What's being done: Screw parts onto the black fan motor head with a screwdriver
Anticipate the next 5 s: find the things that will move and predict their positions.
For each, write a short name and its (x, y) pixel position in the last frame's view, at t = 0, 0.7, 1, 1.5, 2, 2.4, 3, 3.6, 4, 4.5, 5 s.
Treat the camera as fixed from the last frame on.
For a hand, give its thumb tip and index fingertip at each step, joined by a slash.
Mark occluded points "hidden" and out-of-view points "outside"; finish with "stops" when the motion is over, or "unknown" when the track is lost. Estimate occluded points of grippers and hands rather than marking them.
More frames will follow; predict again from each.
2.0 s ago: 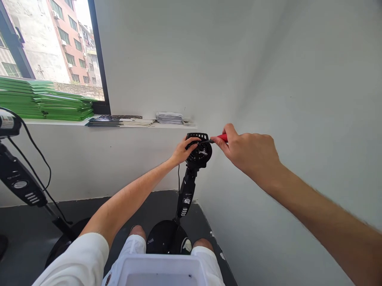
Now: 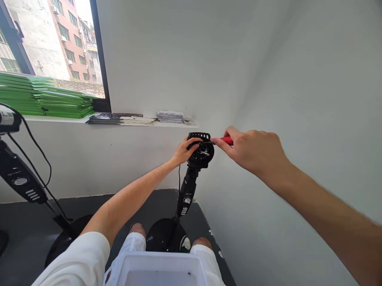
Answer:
right hand: (217, 139)/(227, 139) (218, 142)/(223, 138) (218, 142)/(223, 139) (220, 138)/(229, 140) (220, 142)/(224, 140) (217, 138)/(229, 140) (217, 144)/(220, 140) (220, 142)/(230, 146) (217, 142)/(227, 141) (211, 141)/(233, 146) (219, 143)/(238, 151)

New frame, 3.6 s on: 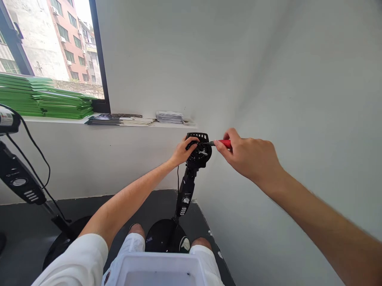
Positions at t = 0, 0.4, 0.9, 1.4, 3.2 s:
red-handled screwdriver: (223, 143) (222, 140) (221, 144) (227, 147) (224, 252)
left hand: (195, 144)/(199, 142) (196, 144)/(200, 143) (196, 144)/(200, 142) (196, 144)/(200, 143) (177, 188)/(181, 179)
right hand: (219, 142)/(229, 146) (215, 142)/(226, 142) (210, 142)/(232, 147) (218, 144)/(236, 151) (219, 250)/(221, 245)

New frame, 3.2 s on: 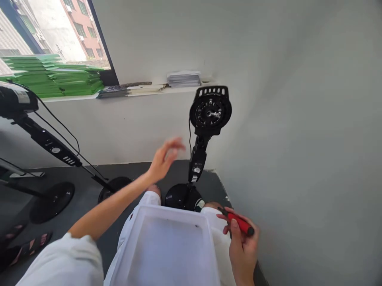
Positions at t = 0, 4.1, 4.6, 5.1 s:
red-handled screwdriver: (238, 222) hidden hidden (230, 108)
right hand: (231, 220)/(236, 216) (220, 125)/(209, 125) unknown

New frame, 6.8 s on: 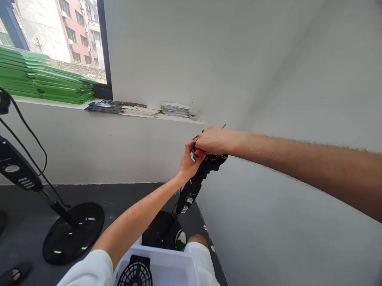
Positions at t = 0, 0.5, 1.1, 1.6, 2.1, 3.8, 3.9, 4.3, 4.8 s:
red-handled screwdriver: (200, 152) (199, 146) (202, 143) (202, 145) (201, 147) (206, 141) stops
left hand: (204, 154)/(196, 143) (204, 153)/(197, 139) (63, 212)/(66, 201) unknown
right hand: (208, 150)/(213, 153) (209, 144)/(203, 144) (212, 140)/(206, 145) (213, 142)/(207, 146) (211, 145)/(206, 146) (206, 141)/(212, 144) (207, 141)/(212, 144) (206, 143)/(211, 145) (205, 145)/(209, 146)

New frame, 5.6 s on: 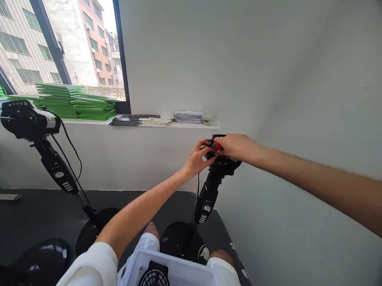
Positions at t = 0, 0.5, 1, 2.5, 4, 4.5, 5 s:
red-handled screwdriver: (218, 146) (233, 137) (245, 149) (233, 150) stops
right hand: (217, 151)/(220, 150) (220, 136)/(226, 137) (240, 149)/(237, 146) (228, 147)/(244, 155) (225, 150)/(235, 145) (228, 151)/(236, 150) (227, 147)/(240, 149)

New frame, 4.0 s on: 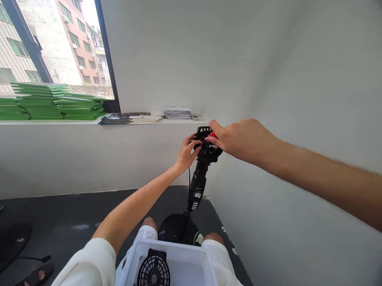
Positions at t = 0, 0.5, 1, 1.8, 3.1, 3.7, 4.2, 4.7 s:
left hand: (199, 146)/(202, 142) (200, 147)/(203, 144) (199, 147)/(203, 143) (200, 146)/(203, 144) (199, 147)/(197, 132) (199, 147)/(197, 133) (199, 143)/(197, 132) (201, 139)/(200, 132)
right hand: (209, 138)/(217, 134) (211, 139)/(218, 137) (210, 135)/(221, 136) (211, 142)/(212, 135) (209, 137)/(217, 135) (210, 139)/(218, 137) (210, 138)/(220, 137) (212, 145)/(219, 140)

